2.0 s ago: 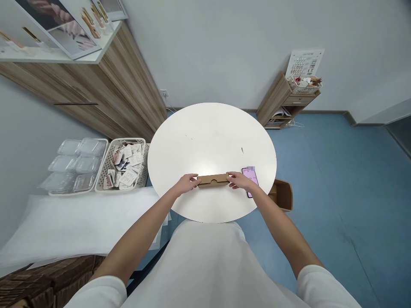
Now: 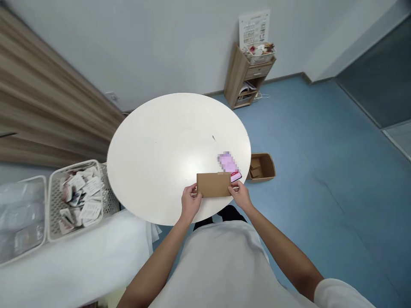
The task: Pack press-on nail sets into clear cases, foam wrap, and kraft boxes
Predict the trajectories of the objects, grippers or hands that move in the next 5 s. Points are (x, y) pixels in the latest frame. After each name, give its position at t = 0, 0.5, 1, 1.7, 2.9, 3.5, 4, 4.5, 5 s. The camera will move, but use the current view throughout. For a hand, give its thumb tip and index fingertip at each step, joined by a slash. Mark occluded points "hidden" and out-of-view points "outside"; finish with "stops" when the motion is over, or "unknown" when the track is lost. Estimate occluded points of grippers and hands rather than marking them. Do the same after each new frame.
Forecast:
small kraft cardboard box: (214, 184) (276, 171) (298, 156) hidden hidden hidden hidden hidden hidden
white card of pink press-on nails: (91, 210) (91, 210) (91, 210) (91, 210) (91, 210) (82, 215) (93, 205) (175, 193) (193, 197)
left hand: (199, 192)/(198, 183) (263, 173)/(261, 161) (287, 162)/(284, 153) (204, 200)/(201, 193) (71, 231)/(68, 226) (69, 220)/(67, 224) (78, 214)/(83, 208) (172, 208)/(164, 190) (190, 210)/(187, 193)
right hand: (230, 188)/(231, 187) (290, 180)/(289, 178) (304, 171)/(307, 167) (229, 185)/(225, 180) (93, 212)/(91, 210) (95, 207)/(92, 205) (103, 200)/(98, 199) (188, 194)/(178, 183) (206, 201)/(198, 185)

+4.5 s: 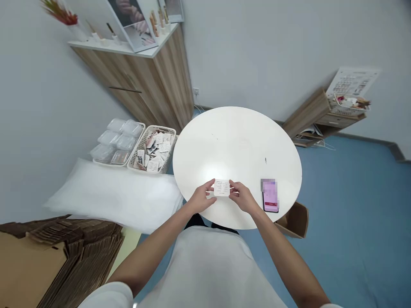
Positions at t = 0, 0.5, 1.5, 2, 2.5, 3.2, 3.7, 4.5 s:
white card of pink press-on nails: (222, 187) (236, 200) (235, 186) (239, 190) (240, 190) (196, 166) (187, 154) (186, 153)
left hand: (216, 197)/(215, 179) (230, 209)/(234, 193) (227, 189)/(227, 191) (232, 199)/(230, 178) (234, 199)/(236, 179) (191, 172)/(193, 158) (180, 160)/(183, 151) (180, 157)/(180, 149)
right hand: (231, 195)/(227, 180) (245, 210)/(244, 192) (244, 195)/(244, 181) (244, 201)/(247, 181) (246, 202)/(248, 182) (202, 172)/(202, 158) (190, 160)/(191, 149) (192, 158)/(194, 146)

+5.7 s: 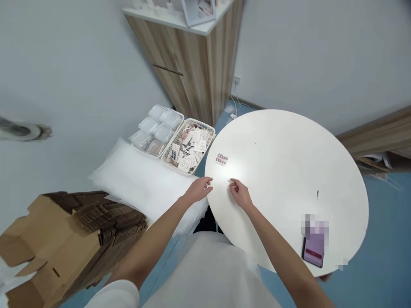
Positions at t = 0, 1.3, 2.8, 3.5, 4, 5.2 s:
clear hinged plastic case: (162, 134) (161, 134) (276, 233) (297, 254) (310, 262) (309, 272)
left hand: (212, 189)/(214, 182) (159, 146)/(153, 135) (267, 244)/(260, 212) (288, 272)/(294, 237) (305, 291)/(307, 240) (314, 307)/(314, 255)
right hand: (231, 189)/(230, 180) (169, 140)/(168, 129) (289, 244)/(289, 241) (307, 297)/(311, 265) (312, 289)/(321, 272) (303, 287)/(318, 277)

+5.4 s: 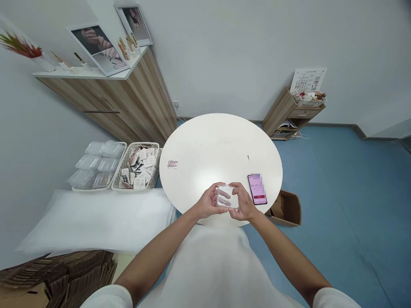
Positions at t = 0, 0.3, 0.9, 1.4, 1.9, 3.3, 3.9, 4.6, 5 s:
clear hinged plastic case: (227, 197) (225, 192) (222, 194) (225, 193) (225, 194) (224, 192) (225, 188) stops
left hand: (227, 212)/(226, 186) (224, 206)/(223, 180) (214, 193)/(216, 189) (216, 199)/(218, 194) (218, 199)/(218, 195) (217, 194)/(217, 190) (218, 196)/(218, 190) (217, 200)/(215, 190) (182, 182)/(181, 174)
right hand: (230, 209)/(233, 196) (228, 204)/(231, 191) (225, 201)/(226, 190) (234, 175)/(230, 184) (239, 182)/(231, 186) (231, 202)/(229, 192) (230, 200)/(229, 192) (231, 201)/(232, 189) (207, 186)/(206, 175)

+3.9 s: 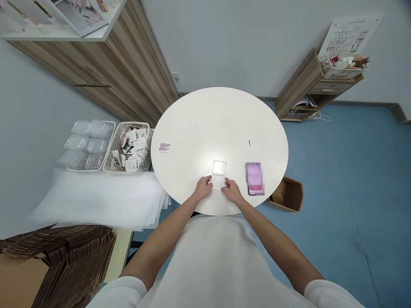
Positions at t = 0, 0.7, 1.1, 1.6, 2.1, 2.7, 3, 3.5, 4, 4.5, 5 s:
white card of pink press-on nails: (165, 148) (165, 148) (165, 148) (165, 148) (165, 148) (169, 150) (188, 163) (217, 183) stops
left hand: (211, 185)/(212, 178) (209, 188)/(209, 178) (173, 168)/(173, 159) (161, 152)/(161, 144) (160, 153)/(162, 144) (164, 156)/(165, 144) (182, 170)/(185, 156) (212, 191)/(215, 177) (213, 190)/(216, 178) (212, 191)/(215, 177) (211, 189)/(213, 183)
right hand: (223, 189)/(223, 181) (224, 190)/(227, 178) (198, 174)/(198, 162) (171, 153)/(172, 145) (170, 153)/(171, 143) (174, 157)/(174, 142) (193, 171)/(193, 155) (221, 192)/(223, 178) (221, 192)/(223, 178) (222, 192)/(224, 177) (225, 188)/(225, 179)

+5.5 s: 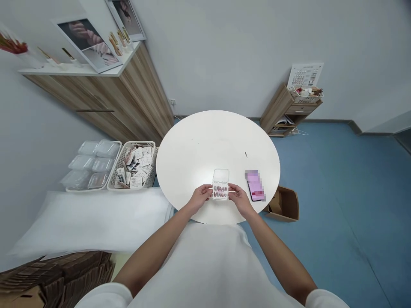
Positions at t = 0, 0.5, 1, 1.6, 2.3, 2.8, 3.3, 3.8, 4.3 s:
white card of pink press-on nails: (220, 192) (221, 191) (221, 191) (222, 190) (224, 190) (226, 189) (211, 190) (180, 178) (167, 168)
clear hinged plastic case: (220, 185) (221, 185) (222, 184) (222, 190) (223, 189) (225, 189) (211, 191) (182, 179) (168, 168)
left hand: (213, 191)/(213, 188) (213, 189)/(212, 187) (213, 189)/(213, 186) (213, 189)/(214, 186) (218, 196)/(216, 188) (220, 195)/(214, 183) (208, 197)/(203, 185) (178, 187)/(175, 171) (165, 175)/(163, 163)
right hand: (229, 194)/(228, 185) (231, 183)/(227, 177) (233, 182)/(230, 176) (233, 185)/(228, 182) (233, 193)/(231, 188) (234, 193)/(236, 180) (221, 200)/(216, 187) (188, 187)/(188, 169) (171, 175)/(171, 161)

